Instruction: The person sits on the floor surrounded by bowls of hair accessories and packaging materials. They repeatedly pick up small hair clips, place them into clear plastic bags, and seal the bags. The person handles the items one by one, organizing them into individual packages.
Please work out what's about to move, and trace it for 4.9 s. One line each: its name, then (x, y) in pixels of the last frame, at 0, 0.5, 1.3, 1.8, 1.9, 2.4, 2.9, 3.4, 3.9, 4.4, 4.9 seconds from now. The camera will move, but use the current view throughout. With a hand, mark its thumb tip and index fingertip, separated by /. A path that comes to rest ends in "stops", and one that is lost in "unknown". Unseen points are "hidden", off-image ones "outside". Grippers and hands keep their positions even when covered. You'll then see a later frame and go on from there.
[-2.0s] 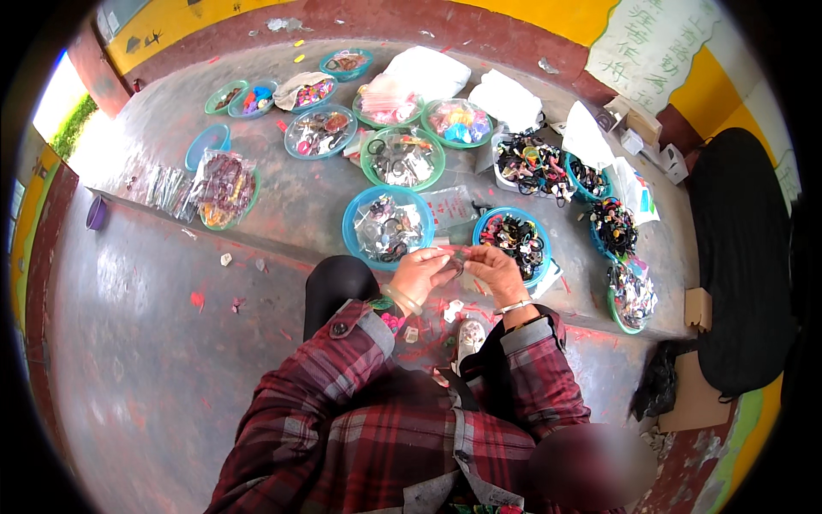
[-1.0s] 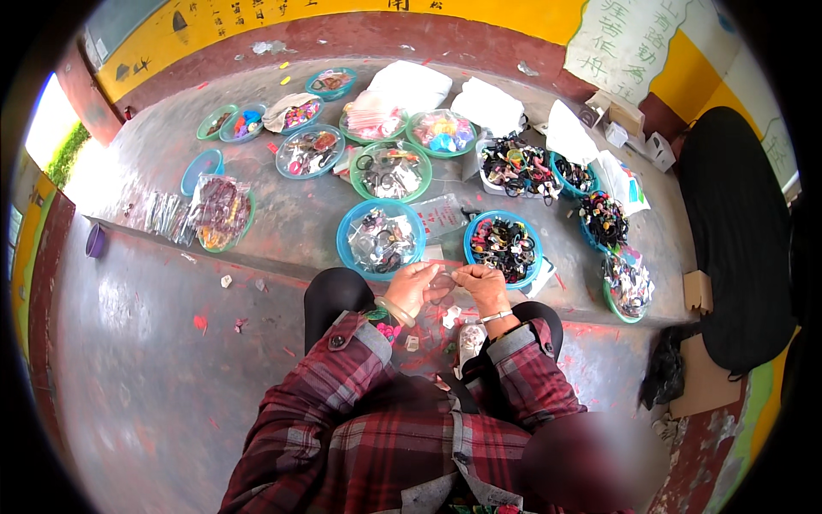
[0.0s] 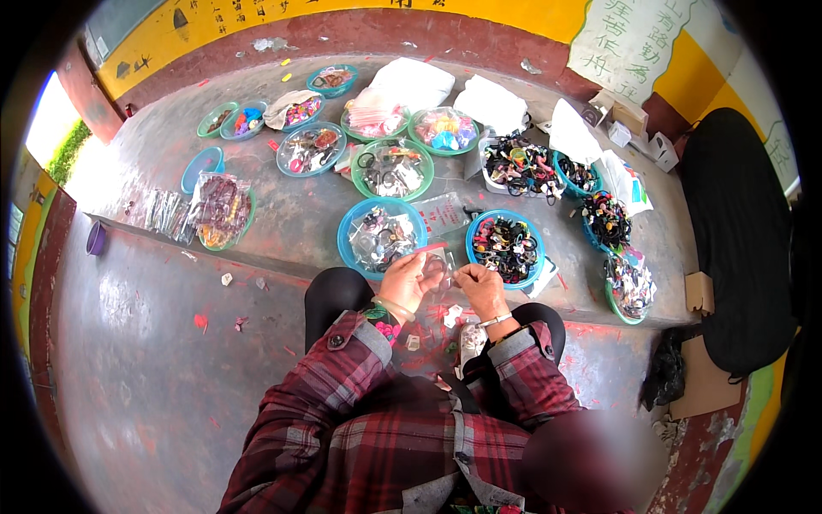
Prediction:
small clear plastic bag: (438, 265) (446, 282) (445, 288) (445, 287) (444, 287) (449, 286) (446, 290) hidden hidden hidden hidden
black hair tie: (442, 269) (446, 291) (445, 297) (443, 293) (443, 292) (446, 292) hidden hidden hidden hidden hidden
left hand: (419, 255)/(428, 255) (439, 267)/(452, 269) (438, 272)/(444, 269) (435, 270)/(442, 268) (434, 270)/(441, 268) (434, 270)/(445, 268) (443, 277)/(452, 275) (445, 287)/(454, 278) stops

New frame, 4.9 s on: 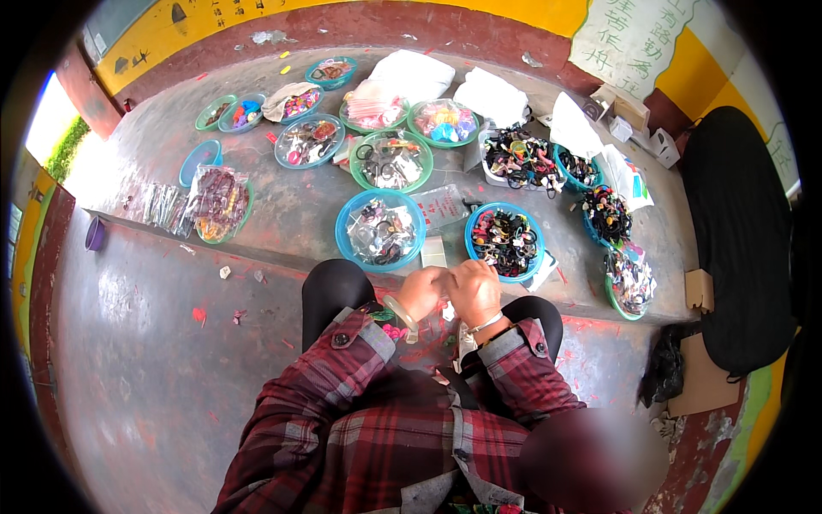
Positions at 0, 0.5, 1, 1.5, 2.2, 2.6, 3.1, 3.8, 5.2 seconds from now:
small clear plastic bag: hidden (446, 284) hidden hidden (429, 262) (411, 258) (416, 259) (420, 259) (443, 278)
black hair tie: hidden hidden hidden hidden (430, 266) (412, 262) (418, 261) (420, 260) (443, 279)
left hand: (443, 281)/(449, 274) (440, 271)/(444, 269) (445, 279)/(453, 271) (445, 279)/(453, 272) (419, 252)/(427, 251) (400, 241)/(406, 237) (404, 243)/(411, 240) (405, 243)/(412, 241) (428, 257)/(438, 257)
right hand: (454, 277)/(456, 278) (454, 273)/(451, 268) (453, 276)/(456, 274) (455, 276)/(458, 276) (485, 250)/(484, 250) (442, 291)/(440, 289) (441, 302)/(437, 296) (456, 309)/(447, 300) (453, 269)/(454, 266)

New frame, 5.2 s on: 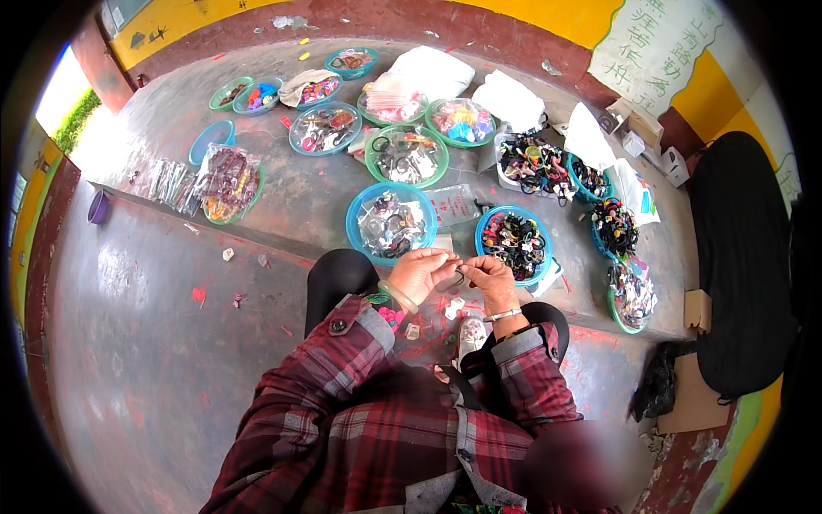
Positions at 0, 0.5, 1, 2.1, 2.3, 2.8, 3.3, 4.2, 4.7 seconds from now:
black hair tie: (453, 278) (454, 279) (451, 287) (453, 295) (453, 295) (454, 288) stops

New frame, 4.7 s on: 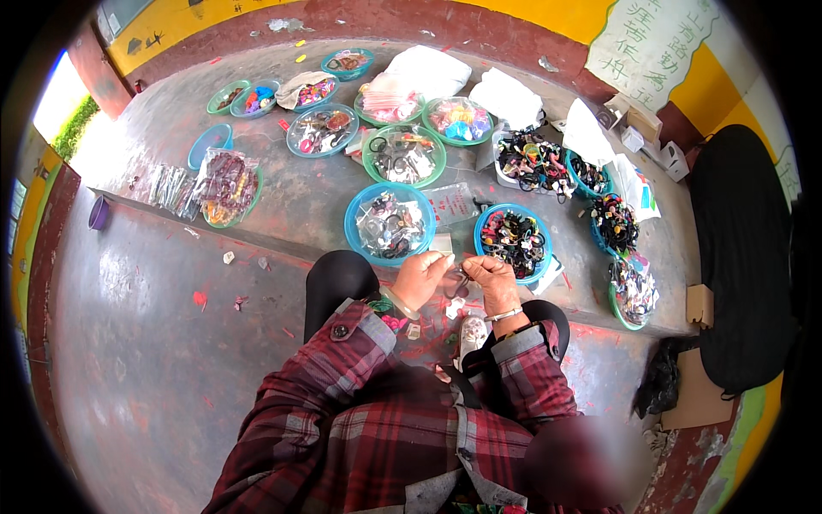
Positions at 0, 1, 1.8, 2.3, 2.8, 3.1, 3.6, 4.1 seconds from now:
small clear plastic bag: (457, 283) (459, 275) (451, 281) (448, 286) (452, 282) (448, 275) (398, 217) (390, 218)
left hand: (450, 262)/(454, 266) (446, 258)/(449, 263) (448, 261)/(451, 261) (444, 258)/(449, 259) (446, 264)/(449, 266) (438, 260)/(439, 265) (390, 206)/(389, 204) (429, 260)/(422, 266)
right hand: (467, 265)/(466, 265) (492, 250)/(484, 254) (461, 270)/(461, 273) (457, 272)/(459, 275) (465, 267)/(465, 270) (471, 259)/(470, 255) (475, 258)/(470, 257) (494, 250)/(484, 252)

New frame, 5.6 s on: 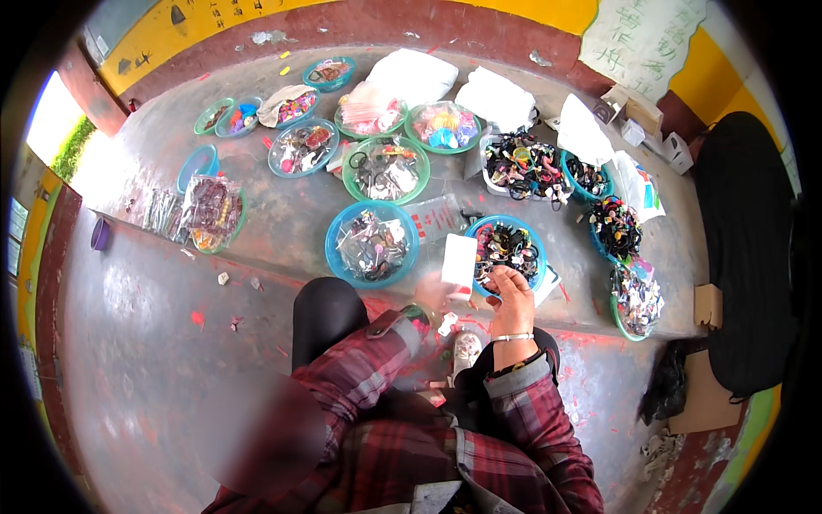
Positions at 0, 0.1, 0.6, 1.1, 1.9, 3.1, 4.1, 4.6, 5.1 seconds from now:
stack of clear bags with red strips: (457, 266) (463, 270) (420, 335) (417, 325) (427, 328) (434, 337) (423, 282) stops
clear plastic bag with red strip: hidden hidden hidden hidden (447, 299) (452, 304) (479, 290) (468, 301) (463, 311)
left hand: (455, 285)/(459, 281) (458, 291)/(463, 284) (433, 321)/(439, 308) (433, 319)/(434, 303) (427, 304)/(438, 301) (439, 335)/(446, 303) (459, 282)/(463, 269) (446, 284)/(450, 282) (446, 302)/(455, 301)
right hand: (499, 270)/(496, 268) (498, 268)/(500, 265) (459, 279)/(458, 286) (460, 279)/(459, 283) (470, 279)/(470, 279) (476, 277)/(477, 277) (524, 288)/(513, 299) (507, 290)/(497, 301) (507, 293)/(497, 304)

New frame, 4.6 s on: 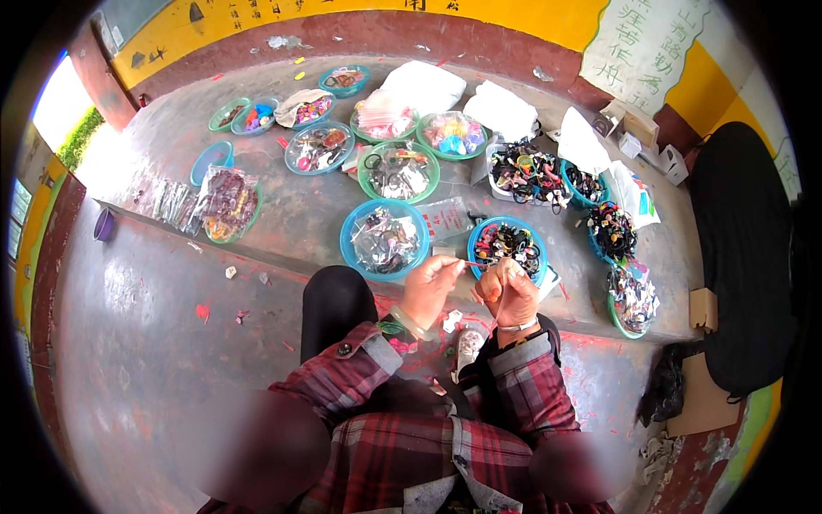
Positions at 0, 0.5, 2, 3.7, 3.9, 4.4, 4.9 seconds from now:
clear plastic bag with red strip: (480, 283) (475, 293) (491, 282) (443, 277) (434, 270) (447, 266) (450, 266)
left hand: (459, 267)/(463, 266) (459, 286)/(466, 287) (432, 336)/(425, 330) (423, 260)/(446, 272) (425, 268)/(437, 269) (438, 277)/(447, 277) (440, 281)/(446, 280)
right hand: (516, 271)/(507, 282) (515, 273)/(507, 284) (512, 265)/(505, 275) (442, 306)/(439, 298) (453, 295)/(449, 276) (460, 283)/(455, 283) (460, 284)/(458, 284)

